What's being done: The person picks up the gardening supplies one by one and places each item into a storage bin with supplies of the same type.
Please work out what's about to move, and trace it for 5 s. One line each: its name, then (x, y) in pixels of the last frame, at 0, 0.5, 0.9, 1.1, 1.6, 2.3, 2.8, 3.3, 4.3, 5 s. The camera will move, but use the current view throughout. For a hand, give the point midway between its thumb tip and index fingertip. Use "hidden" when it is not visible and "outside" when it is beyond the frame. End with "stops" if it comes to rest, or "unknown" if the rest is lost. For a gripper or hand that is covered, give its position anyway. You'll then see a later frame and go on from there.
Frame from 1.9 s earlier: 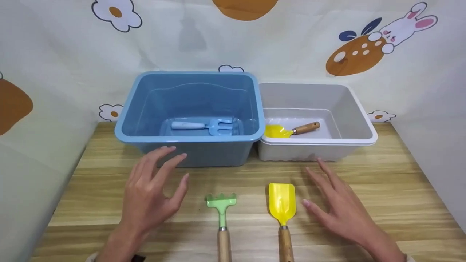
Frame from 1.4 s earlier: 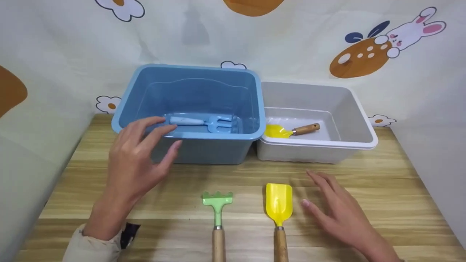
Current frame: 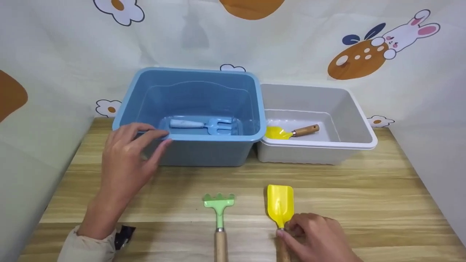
yellow shovel with wooden handle: (281, 224) (281, 225) (282, 227) (285, 226) (288, 225) (290, 223) (289, 222) (289, 222) (301, 209) (313, 192)
right hand: (278, 234) (278, 234) (277, 235) (283, 235) (284, 233) (285, 228) (285, 227) (285, 228) (295, 216) (306, 200)

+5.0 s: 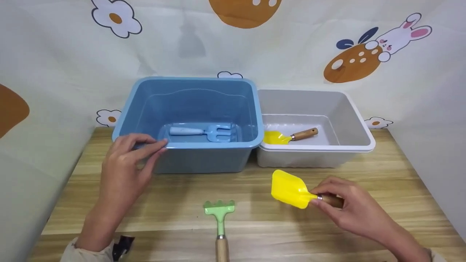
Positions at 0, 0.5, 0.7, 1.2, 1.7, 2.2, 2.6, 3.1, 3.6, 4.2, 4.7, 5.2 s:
yellow shovel with wooden handle: (312, 196) (326, 175) (331, 166) (327, 152) (332, 135) (332, 119) (325, 111) (315, 100) (309, 96) (307, 95) (302, 100) (288, 134)
right hand: (306, 204) (321, 182) (324, 175) (324, 160) (328, 143) (328, 127) (321, 117) (312, 107) (307, 104) (304, 102) (302, 107) (302, 98)

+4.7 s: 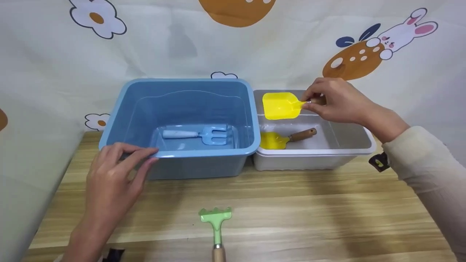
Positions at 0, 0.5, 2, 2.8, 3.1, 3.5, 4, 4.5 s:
yellow shovel with wooden handle: (301, 104) (286, 140) stops
right hand: (300, 108) (300, 100) (324, 141) (333, 157) stops

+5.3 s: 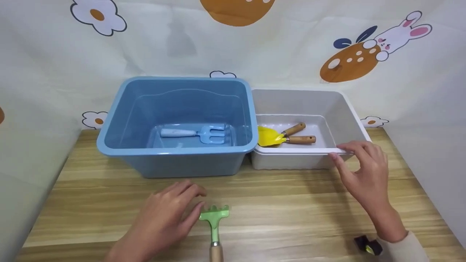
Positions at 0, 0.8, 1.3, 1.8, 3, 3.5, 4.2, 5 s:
green rake with wooden handle: (216, 244) (216, 244) (216, 244) (216, 243) (213, 238) (213, 238) (211, 237) (210, 234)
left hand: (204, 205) (212, 236) (216, 233) (221, 242) (216, 244) (216, 242) (213, 243) (210, 239)

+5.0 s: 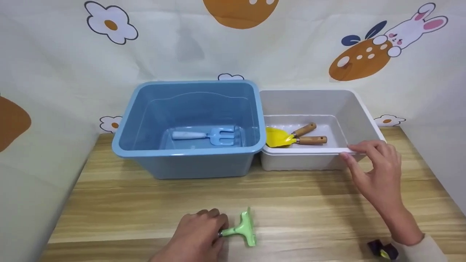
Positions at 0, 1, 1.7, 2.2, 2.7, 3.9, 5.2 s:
green rake with wooden handle: (220, 234) (216, 219) (221, 213) (210, 198) (204, 192) (190, 158) (190, 117)
left hand: (220, 239) (220, 223) (227, 217) (218, 203) (210, 200) (194, 164) (194, 124)

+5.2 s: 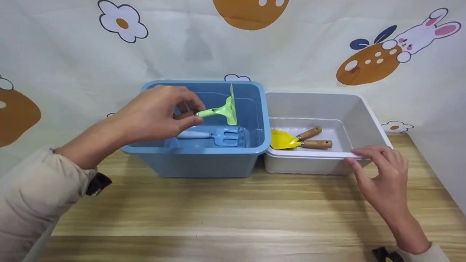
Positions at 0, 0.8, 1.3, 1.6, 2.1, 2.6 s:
green rake with wooden handle: (196, 115) (200, 95) (200, 93) (200, 141) stops
left hand: (199, 123) (202, 102) (201, 99) (197, 93) (195, 112) (205, 133)

